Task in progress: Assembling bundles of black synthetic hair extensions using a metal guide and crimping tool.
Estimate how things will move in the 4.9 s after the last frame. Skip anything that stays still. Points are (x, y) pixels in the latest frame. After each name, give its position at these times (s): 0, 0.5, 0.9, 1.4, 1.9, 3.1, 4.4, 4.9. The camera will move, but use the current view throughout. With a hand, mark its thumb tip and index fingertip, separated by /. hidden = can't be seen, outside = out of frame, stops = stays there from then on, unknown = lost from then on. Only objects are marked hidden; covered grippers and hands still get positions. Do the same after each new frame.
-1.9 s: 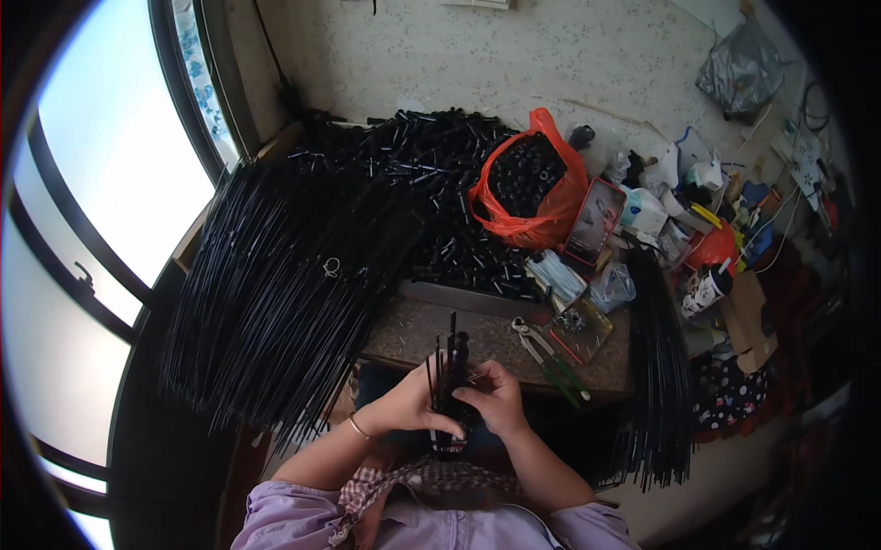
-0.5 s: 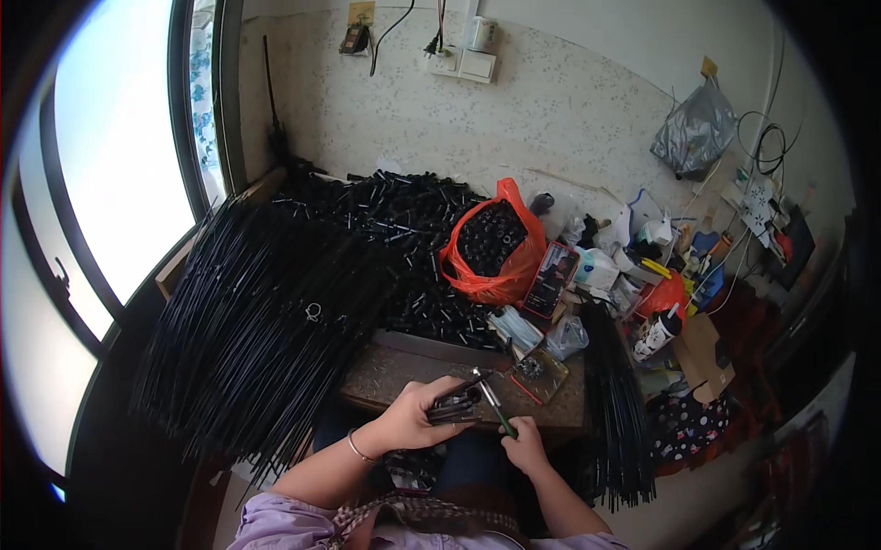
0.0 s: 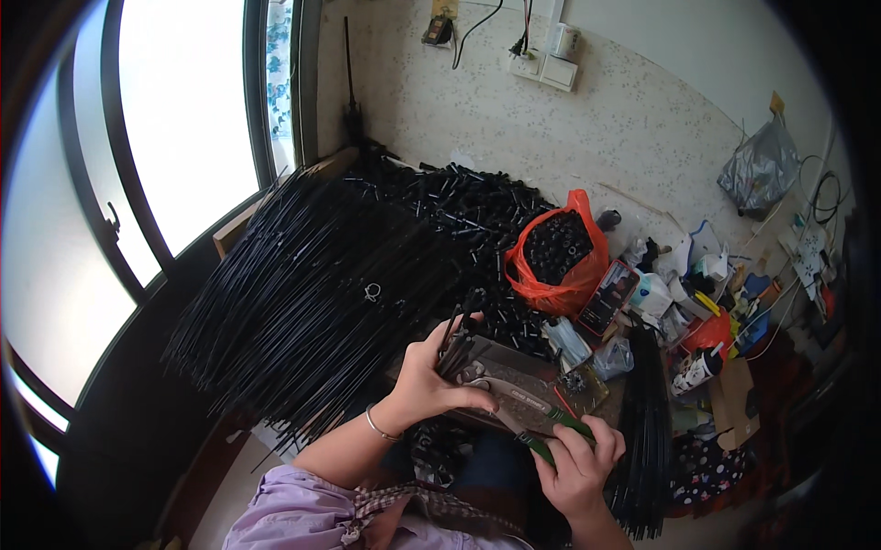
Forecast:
bundle of black rods: (453, 352) (469, 361) (499, 350) (478, 358) (472, 357) (439, 357) (448, 348) (477, 360)
green-handled metal pincers: (526, 412) (506, 429) (518, 438) (511, 437) (504, 442) (533, 409) (470, 424) (513, 432)
left hand: (493, 408)/(475, 313) (496, 418)/(484, 351) (515, 413)/(507, 354) (497, 431)/(503, 362) (500, 413)/(489, 371) (468, 396)/(464, 372) (481, 378)/(464, 356) (516, 422)/(504, 365)
right hand: (542, 455)/(554, 445) (511, 461)/(511, 440) (515, 479)/(508, 465) (492, 478)/(490, 461) (508, 473)/(484, 438) (540, 453)/(546, 438) (463, 480)/(460, 461) (502, 456)/(515, 429)

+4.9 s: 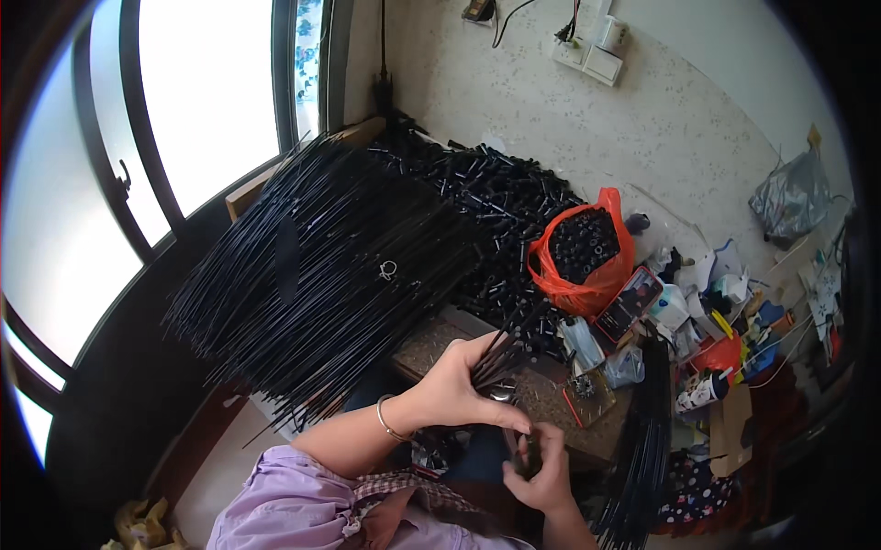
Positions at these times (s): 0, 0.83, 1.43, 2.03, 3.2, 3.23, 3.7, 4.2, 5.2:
bundle of black rods: (496, 363) (484, 361) (475, 373) (542, 398) (506, 391) (507, 391) (506, 400) (468, 353) (473, 368)
green-handled metal pincers: (518, 436) (484, 437) (560, 385) (612, 395) (585, 446) (586, 440) (580, 393) (497, 436) (505, 440)
left hand: (529, 435)/(523, 371) (530, 399)/(515, 368) (511, 409)/(505, 370) (563, 438)/(564, 377) (530, 443)/(529, 371) (532, 443)/(530, 370) (520, 456)/(537, 386) (505, 408)/(501, 369) (519, 404)/(498, 381)
right hand: (504, 461)/(521, 434) (468, 464)/(462, 461) (578, 399)/(582, 390) (554, 410)/(566, 404) (504, 416)/(529, 415) (504, 416)/(530, 415) (495, 423)/(526, 401) (492, 472)/(484, 450) (496, 463)/(498, 447)

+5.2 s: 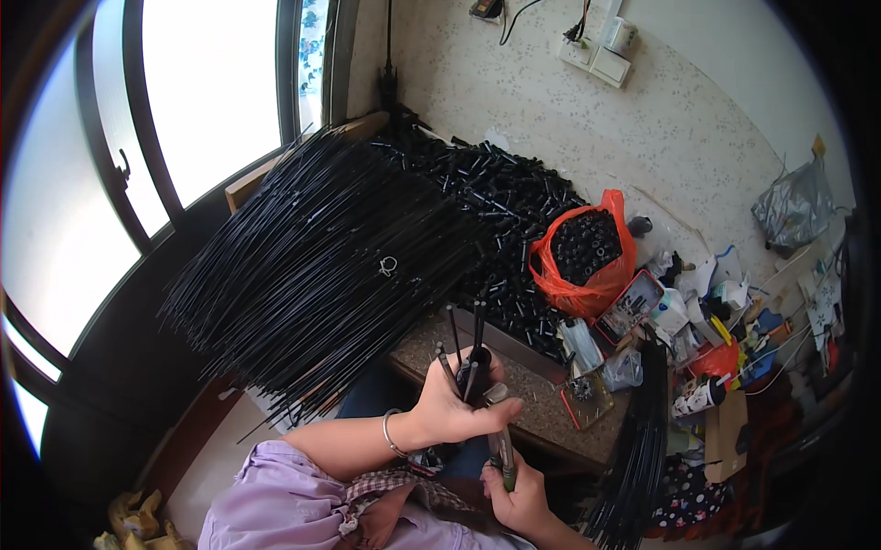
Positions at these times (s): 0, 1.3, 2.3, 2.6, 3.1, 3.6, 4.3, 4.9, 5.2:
bundle of black rods: (471, 371) (564, 461) (523, 401) (533, 393) (532, 399) (538, 410) (478, 439) (507, 415) (499, 434)
green-handled metal pincers: (501, 443) (551, 395) stops
black plastic ring cap: hidden hidden hidden hidden hidden (565, 300) (518, 418) (544, 402) (544, 401)
left hand: (517, 408)/(496, 385) (445, 438)/(454, 458) (537, 409)/(541, 395) (557, 318)/(560, 318) (562, 275)/(564, 273) (559, 295)/(565, 288) (503, 410)/(517, 407) (525, 409)/(525, 401) (529, 410)/(530, 400)
right hand: (492, 466)/(494, 450) (685, 477)/(669, 443) (543, 411)/(545, 395) (575, 377)/(569, 373) (572, 375)/(563, 368) (581, 388)/(573, 380) (527, 426)/(529, 410) (543, 414)/(549, 393) (541, 412)/(549, 392)

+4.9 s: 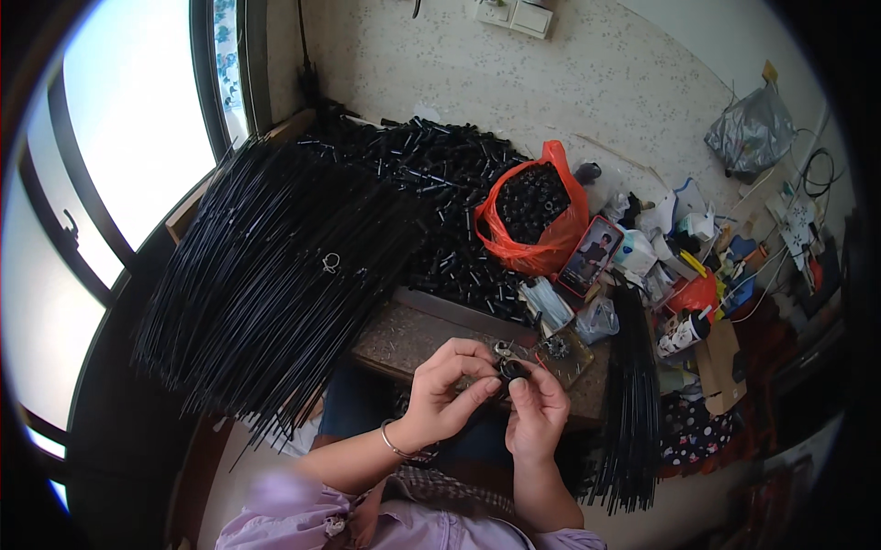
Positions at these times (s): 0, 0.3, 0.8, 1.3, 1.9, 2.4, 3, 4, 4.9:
bundle of black rods: (475, 392) (470, 413) (463, 421) (462, 430) (454, 414) (444, 424) (406, 383) (421, 373) (427, 383)
green-handled metal pincers: (516, 353) (516, 353) (516, 353) (516, 353) (516, 353) (509, 385) (498, 398) (493, 404) (480, 431)
black plastic ring cap: (511, 371) (510, 371) (486, 383) (479, 413) (461, 384) (460, 404) hidden (425, 354) (434, 363)
left hand: (491, 382)/(489, 374) (495, 383)/(494, 373) (489, 399)/(491, 366) (462, 416)/(495, 410) (470, 396)/(472, 381) (484, 416)/(497, 400) (413, 325)/(450, 323) (481, 393)/(463, 348) (480, 395)/(461, 368)
right hand: (513, 384)/(515, 361) (509, 383)/(514, 361) (494, 391)/(495, 381) (467, 433)/(493, 345) (477, 411)/(485, 392) (515, 420)/(517, 403) (523, 444)/(533, 433) (498, 438)/(512, 399) (481, 458)/(456, 431)

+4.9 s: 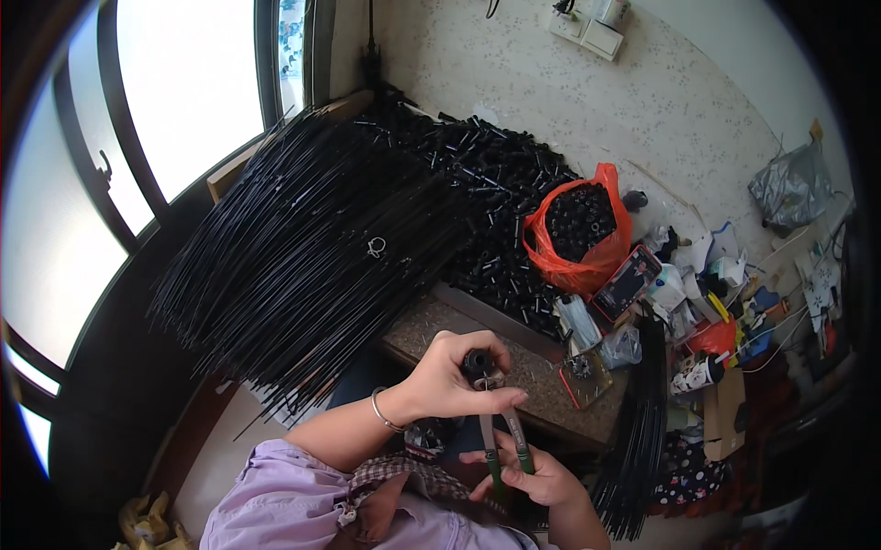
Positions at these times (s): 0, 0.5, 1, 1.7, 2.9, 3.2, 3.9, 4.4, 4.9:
bundle of black rods: (468, 382) (476, 393) (481, 376) (480, 388) (503, 405) (508, 409) (500, 412) (469, 381) (473, 379)
green-handled metal pincers: (502, 437) (492, 422) (575, 341) (569, 347) (614, 381) (612, 396) (589, 422) (503, 435) (520, 428)
black plastic ring cap: (478, 363) (477, 360) (482, 361) (485, 377) (511, 394) (518, 398) (508, 403) (478, 364) (480, 366)
left hand: (518, 402)/(504, 372) (518, 378)/(510, 353) (524, 385)/(520, 351) (523, 399)/(521, 372) (550, 458)/(561, 382) (552, 428)/(553, 365) (539, 433)/(547, 362) (514, 410)/(522, 352) (515, 386)/(507, 369)
right hand: (500, 464)/(479, 433) (477, 441)/(477, 439) (577, 366)/(589, 358) (581, 371)/(587, 360) (563, 393)/(575, 387) (541, 409)/(559, 398) (520, 407)/(552, 393) (501, 471)/(490, 449) (516, 462)/(514, 438)

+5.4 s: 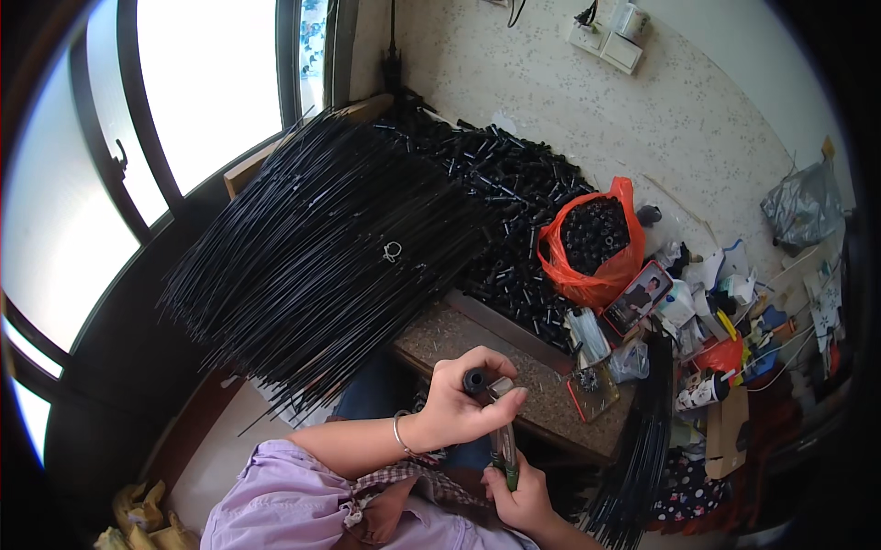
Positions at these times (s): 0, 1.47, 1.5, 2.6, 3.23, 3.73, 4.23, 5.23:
bundle of black rods: (476, 395) (457, 364) (496, 348) hidden hidden hidden hidden hidden
green-handled metal pincers: (504, 440) (541, 390) stops
black plastic ring cap: (475, 381) (414, 239) (458, 206) hidden hidden hidden hidden hidden
bundle of black rods: hidden hidden hidden hidden hidden hidden (339, 223) (495, 139)
left hand: (523, 400)/(514, 373) (398, 256)/(448, 201) (416, 264)/(447, 199) (339, 274)/(336, 236) (367, 249)/(356, 244) (340, 254)/(337, 248) (338, 235)/(337, 233) (519, 159)/(510, 149)
right hand: (492, 465)/(493, 457) (478, 468)/(498, 417) (509, 459)/(532, 413) (570, 388)/(593, 370) (579, 389)/(599, 370) (549, 407)/(559, 392) (528, 409)/(531, 393) (539, 404)/(535, 395)

